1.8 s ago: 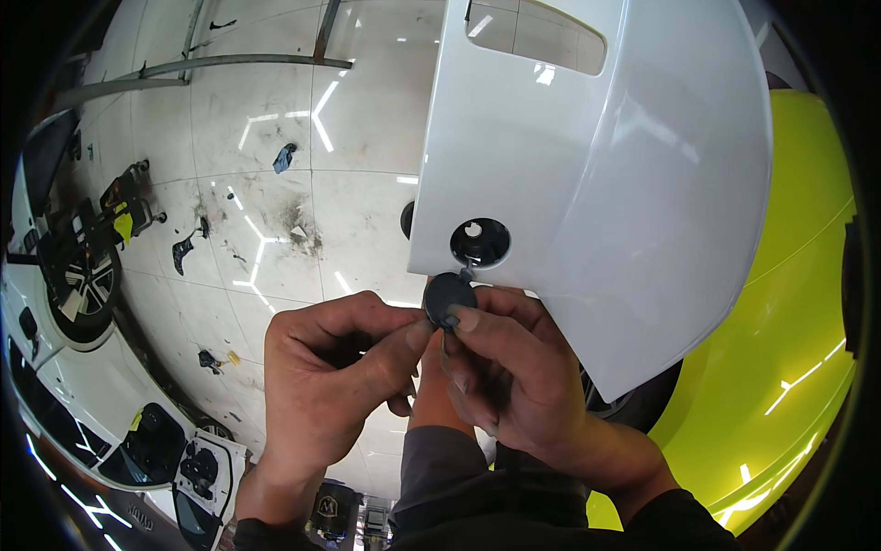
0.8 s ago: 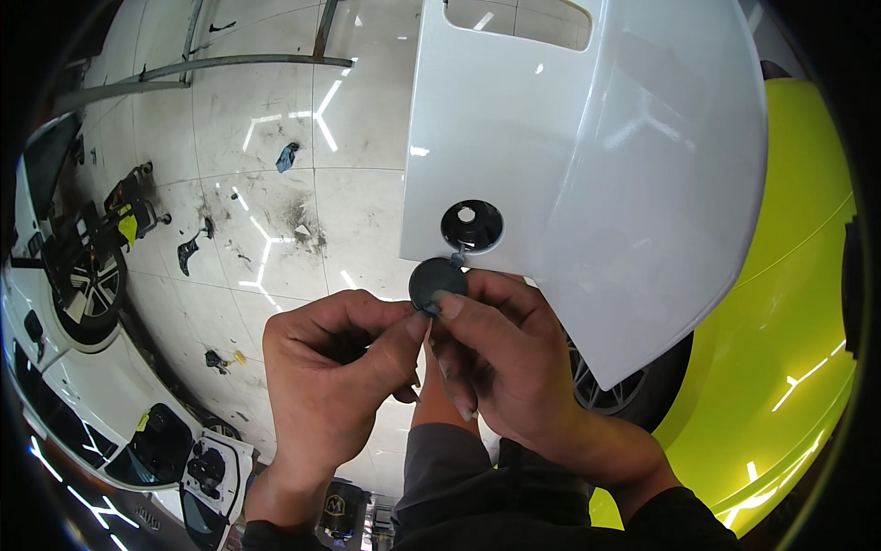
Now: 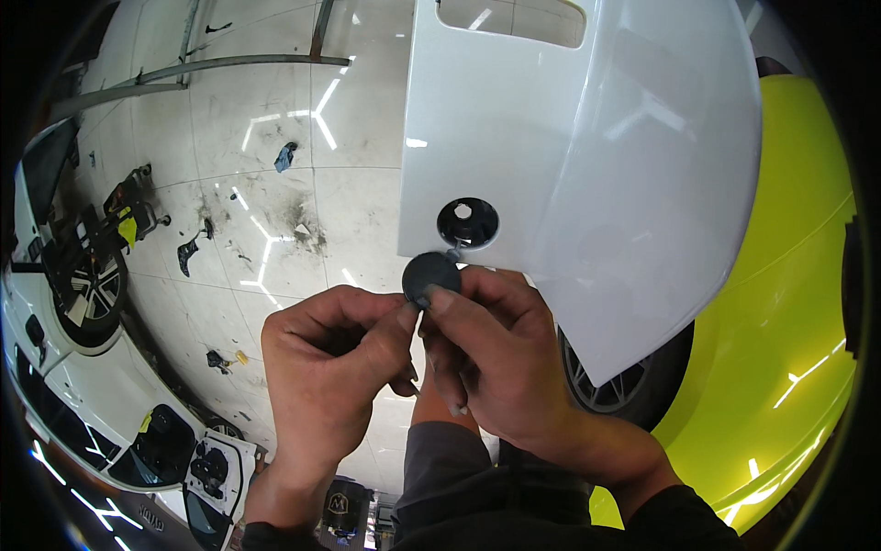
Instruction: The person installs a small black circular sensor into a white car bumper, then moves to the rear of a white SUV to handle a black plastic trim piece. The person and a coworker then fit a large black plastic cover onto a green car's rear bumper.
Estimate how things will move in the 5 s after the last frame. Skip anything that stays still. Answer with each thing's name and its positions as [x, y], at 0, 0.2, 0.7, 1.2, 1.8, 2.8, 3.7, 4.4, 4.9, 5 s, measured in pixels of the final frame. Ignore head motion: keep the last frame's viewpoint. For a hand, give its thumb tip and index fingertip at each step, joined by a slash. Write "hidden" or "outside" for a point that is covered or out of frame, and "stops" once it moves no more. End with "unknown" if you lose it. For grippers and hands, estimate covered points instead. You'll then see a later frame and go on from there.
small round bumper cap: [431, 278] [430, 274] [422, 274] [421, 275] [426, 271] [430, 274] [436, 264] [451, 271] [454, 273] [460, 275]
left hand: [404, 311]/[410, 312] [399, 303]/[406, 309] [394, 305]/[395, 316] [392, 304]/[394, 314] [390, 300]/[393, 295] [388, 288]/[388, 287] [419, 298]/[421, 297] [421, 310]/[430, 300] stops
right hand: [440, 290]/[422, 319] [436, 287]/[422, 321] [423, 291]/[424, 322] [422, 291]/[416, 321] [427, 285]/[417, 318] [445, 288]/[421, 308] [467, 275]/[447, 314] [482, 279]/[461, 317] [494, 278]/[478, 321] [499, 279]/[485, 321]

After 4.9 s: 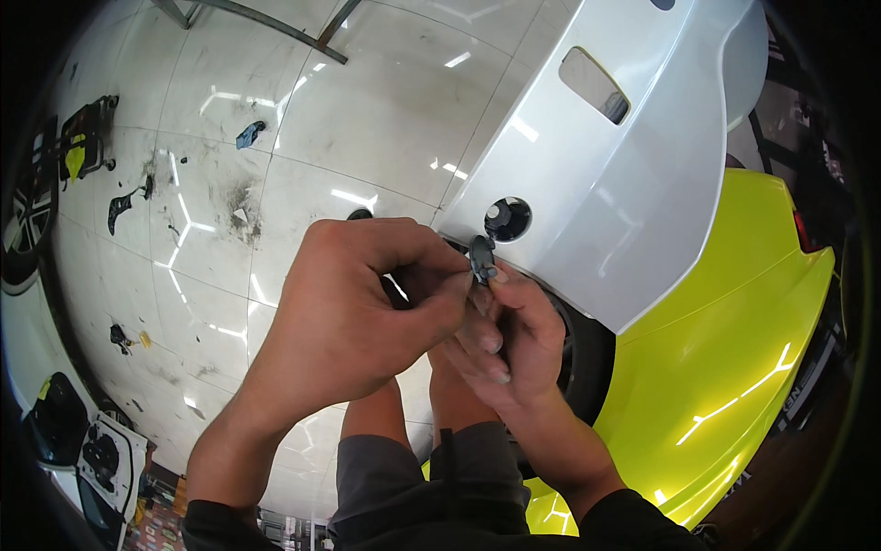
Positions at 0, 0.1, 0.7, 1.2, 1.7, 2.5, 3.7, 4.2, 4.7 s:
small round bumper cap: [480, 258] [486, 260] [474, 257] [495, 272] [492, 262] [500, 270] [501, 284] stops
left hand: [451, 286]/[451, 280] [456, 287]/[458, 280] [460, 283]/[453, 288] [463, 296]/[468, 284] [471, 290]/[466, 283] [480, 306]/[471, 295] [473, 317]/[485, 290] [493, 299]/[488, 299] [460, 311]/[474, 283]
right hand: [506, 269]/[489, 301] [510, 270]/[494, 302] [497, 268]/[474, 288] [522, 282]/[499, 308] [520, 285]/[491, 301] [514, 286]/[520, 283] [522, 298]/[520, 297] [515, 303]/[519, 301] [518, 307]/[520, 302]

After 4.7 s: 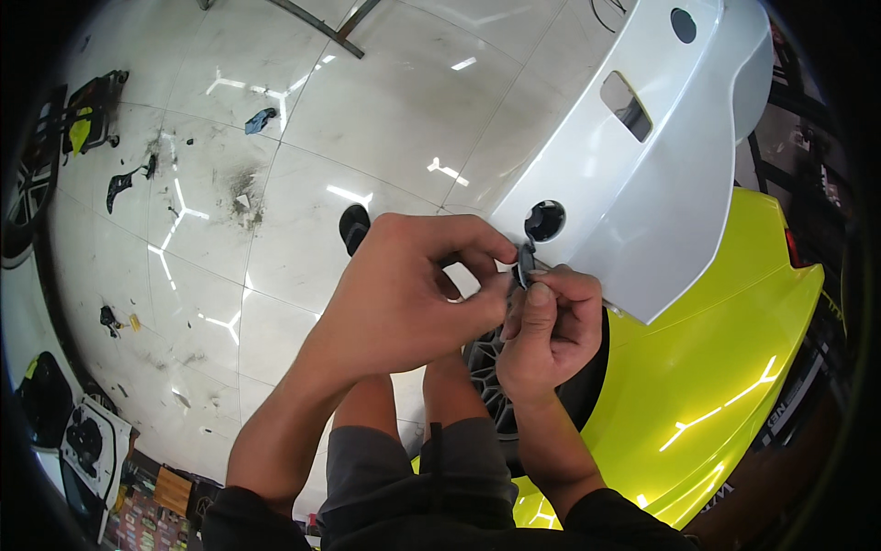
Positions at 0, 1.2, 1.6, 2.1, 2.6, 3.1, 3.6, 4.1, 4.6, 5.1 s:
small round bumper cap: [524, 266] [519, 255] [517, 258] [516, 256] [520, 258] [521, 237] [525, 242] [522, 238] [517, 238] [524, 253]
dark wrap film scrap: hidden hidden hidden hidden hidden hidden hidden [510, 246] [500, 248] [312, 247]
left hand: [489, 287]/[501, 264] [508, 248]/[505, 266] [498, 257]/[497, 249] [505, 265]/[505, 262] [499, 264]/[504, 261] [516, 245]/[517, 248] [516, 254]/[519, 256] [491, 246]/[506, 257] [479, 247]/[495, 257] [308, 256]/[319, 264]
right hand: [539, 286]/[538, 283] [536, 273]/[539, 271] [529, 280]/[534, 277] [531, 276]/[535, 276] [542, 282]/[547, 253] [525, 247]/[526, 240] [541, 236]/[539, 251] [537, 234]/[539, 265] [537, 225]/[540, 257] [520, 262]/[530, 262]

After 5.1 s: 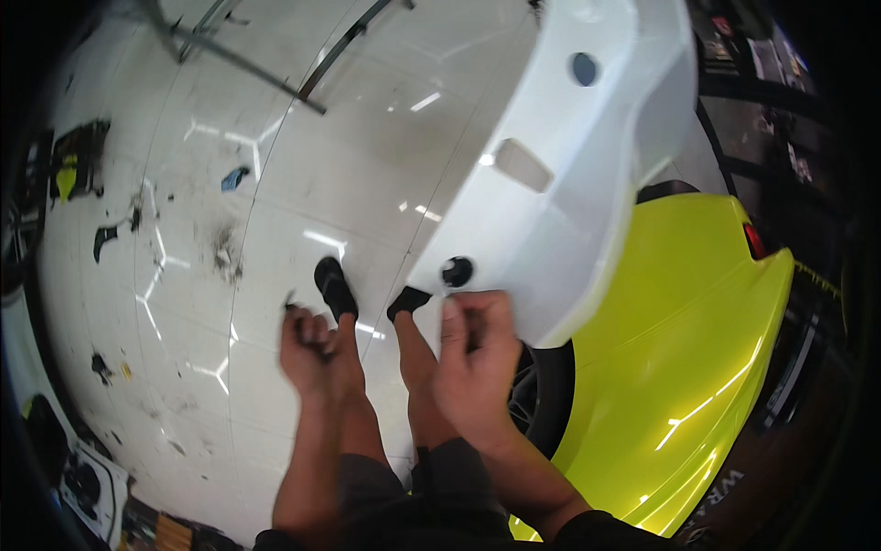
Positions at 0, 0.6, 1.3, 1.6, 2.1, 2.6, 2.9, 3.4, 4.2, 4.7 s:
small round bumper cap: [452, 299] [460, 281] stops
small round bumper cap: [584, 69] [584, 69] [584, 83] [589, 75] [584, 75] [594, 83] [595, 87] [592, 83] [586, 78] [577, 67]
dark wrap film scrap: [290, 302] [161, 291] hidden hidden hidden hidden hidden hidden hidden hidden
left hand: [288, 309]/[298, 315] [160, 285]/[180, 305] [573, 92]/[571, 66] [571, 77]/[576, 59] [575, 84]/[571, 62] [577, 99]/[576, 63] [578, 102]/[586, 68] [569, 77]/[578, 61] [552, 83]/[574, 61] [565, 62]/[571, 87]
right hand: [449, 306]/[460, 305] [552, 399]/[550, 380] [662, 101]/[647, 96] [645, 98]/[637, 78] [598, 91]/[596, 77] [607, 100]/[603, 85] [609, 105]/[601, 87] [605, 107]/[599, 85] [601, 88]/[599, 80] [598, 84]/[601, 78]

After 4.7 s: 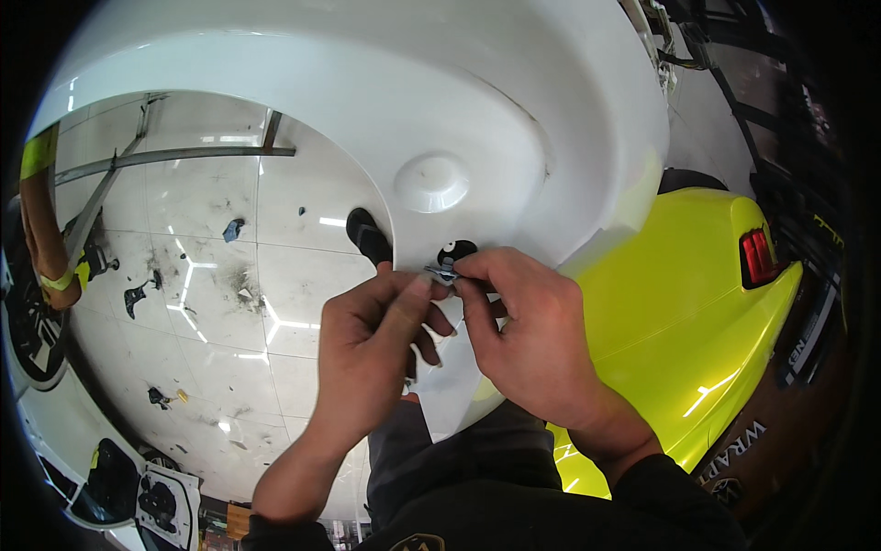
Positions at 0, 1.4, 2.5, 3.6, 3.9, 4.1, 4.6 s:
left hand: [421, 283]/[438, 295] [435, 286]/[433, 281] [432, 294]/[445, 287] [438, 289]/[449, 294] [429, 273]/[454, 282] [439, 276]/[464, 281] [453, 283]/[469, 300]
right hand: [469, 285]/[473, 275] [470, 296]/[451, 261] [473, 268]/[467, 266] [472, 277]/[464, 276] [469, 266]/[464, 267] stops

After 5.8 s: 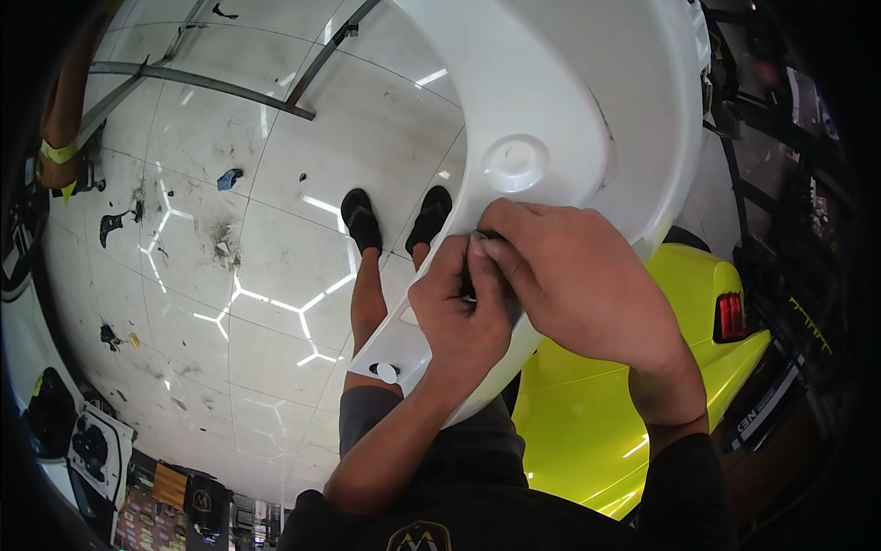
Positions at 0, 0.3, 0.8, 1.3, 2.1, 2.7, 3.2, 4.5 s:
small round bumper cap: [480, 238] [479, 242] [483, 250] [490, 257] [490, 256] [501, 256] [510, 255] [510, 255]
dark wrap film scrap: hidden hidden hidden [483, 265] [473, 270] [281, 395] hidden hidden
left hand: [486, 240]/[489, 254] [476, 248]/[498, 264] [480, 267]/[499, 285] [473, 267]/[492, 290] [467, 279]/[463, 302] [273, 399]/[276, 384] [243, 389]/[241, 386] [189, 402]/[188, 395]
right hand: [505, 248]/[510, 244] [497, 257]/[507, 249] [495, 274]/[521, 269] [509, 267]/[525, 264] [506, 264]/[525, 265] [505, 297]/[492, 258] [469, 424]/[464, 395] [307, 443]/[306, 415]

